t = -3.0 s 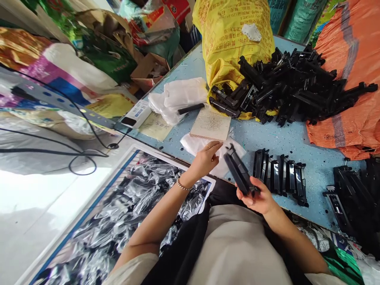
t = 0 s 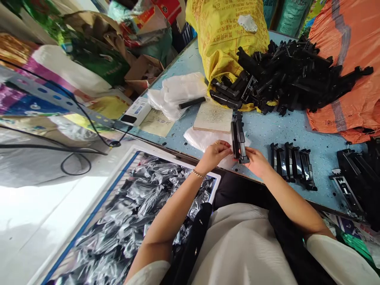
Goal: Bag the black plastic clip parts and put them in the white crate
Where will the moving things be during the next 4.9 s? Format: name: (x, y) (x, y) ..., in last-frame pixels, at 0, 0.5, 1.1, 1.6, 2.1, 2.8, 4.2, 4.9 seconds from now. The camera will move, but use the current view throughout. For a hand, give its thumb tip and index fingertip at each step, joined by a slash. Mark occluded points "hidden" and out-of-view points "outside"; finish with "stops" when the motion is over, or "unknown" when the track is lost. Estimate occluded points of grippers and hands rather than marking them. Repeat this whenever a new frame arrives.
pair of black plastic clips: (239, 138) (246, 141) (251, 146) (260, 153) (251, 163) (254, 165) (195, 198) hidden
pair of black plastic clips: (279, 161) (279, 161) (279, 161) (279, 161) (279, 161) (279, 161) (279, 161) (270, 160)
clear plastic bag: (226, 155) (231, 154) (235, 148) (239, 150) (241, 146) (230, 146) (195, 197) hidden
left hand: (230, 150)/(230, 154) (233, 151)/(229, 155) (227, 151)/(231, 152) (227, 151)/(233, 153) (231, 156)/(242, 141) (219, 158)/(225, 138) (190, 203)/(190, 203) (234, 158)/(231, 156)
right hand: (242, 150)/(239, 153) (247, 152)/(245, 155) (252, 155)/(250, 158) (262, 166)/(258, 170) (254, 168)/(249, 174) (259, 169)/(255, 178) (244, 173)/(243, 171) (275, 165)/(276, 156)

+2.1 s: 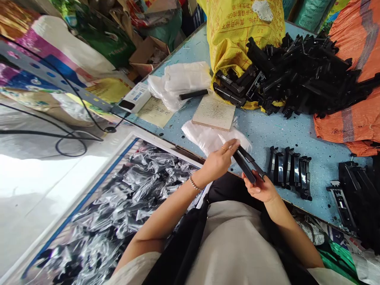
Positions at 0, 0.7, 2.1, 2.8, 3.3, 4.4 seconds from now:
pair of black plastic clips: (248, 165) (250, 167) (188, 191) hidden hidden hidden
pair of black plastic clips: (276, 167) (276, 167) (276, 167) (268, 163) (256, 141) (232, 141)
clear plastic bag: (239, 146) (226, 146) (188, 190) hidden hidden hidden
clear plastic bag: hidden hidden hidden hidden (233, 149) (233, 137)
left hand: (227, 156)/(240, 142) (214, 157)/(221, 137) (183, 196)/(183, 195) (230, 158)/(228, 155) (229, 147)/(228, 151) (235, 173)/(245, 160)
right hand: (249, 170)/(243, 176) (254, 173)/(249, 181) (238, 175)/(238, 171) (271, 170)/(274, 160) (257, 157)/(250, 159) (233, 163)/(233, 163)

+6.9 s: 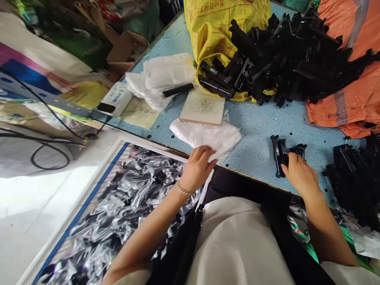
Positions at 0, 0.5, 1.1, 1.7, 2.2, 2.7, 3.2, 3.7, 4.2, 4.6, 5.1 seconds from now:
pair of black plastic clips: (280, 156) (263, 146) (250, 136) (253, 147) (227, 144) (98, 200) hidden hidden hidden hidden hidden
pair of black plastic clips: (299, 154) (299, 154) (299, 154) (299, 154) (299, 154) (299, 154) (299, 154) (299, 154) (299, 154) (299, 154) (268, 134)
clear plastic bag: hidden (224, 143) (227, 144) (227, 145) (233, 139) (103, 195) hidden hidden hidden hidden hidden
left hand: (213, 160)/(211, 152) (222, 141)/(220, 138) (221, 137)/(213, 135) (217, 147)/(223, 141) (236, 180)/(249, 163) (127, 202)/(135, 199) unknown
right hand: (284, 165)/(290, 160) (261, 157)/(257, 155) (250, 147)/(246, 148) (256, 160)/(247, 160) (239, 162)/(240, 160) (227, 167)/(229, 158) (228, 161)/(232, 155) (230, 163)/(237, 158) (303, 163)/(305, 157) (305, 156)/(296, 150) (262, 150)/(254, 150)

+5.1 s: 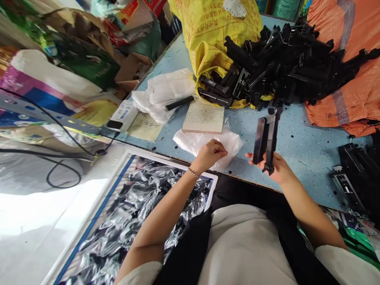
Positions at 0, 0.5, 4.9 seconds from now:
white plastic crate: (131, 222) (131, 222) (149, 230)
pair of black plastic clips: (266, 141) (253, 143) hidden
left hand: (228, 153)/(225, 154) (211, 149)/(220, 144) (189, 229)/(186, 227)
right hand: (263, 155)/(256, 155) (253, 158)/(248, 163) (225, 178)/(220, 180)

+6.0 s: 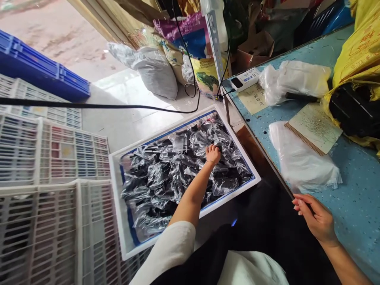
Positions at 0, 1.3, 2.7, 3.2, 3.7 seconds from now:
white plastic crate: (183, 176) (183, 176) (173, 160) (161, 128) (142, 101)
left hand: (220, 153)/(220, 151) (211, 233)/(204, 232) unknown
right hand: (298, 204)/(294, 196) (265, 212)/(260, 210) (229, 173)/(229, 177) unknown

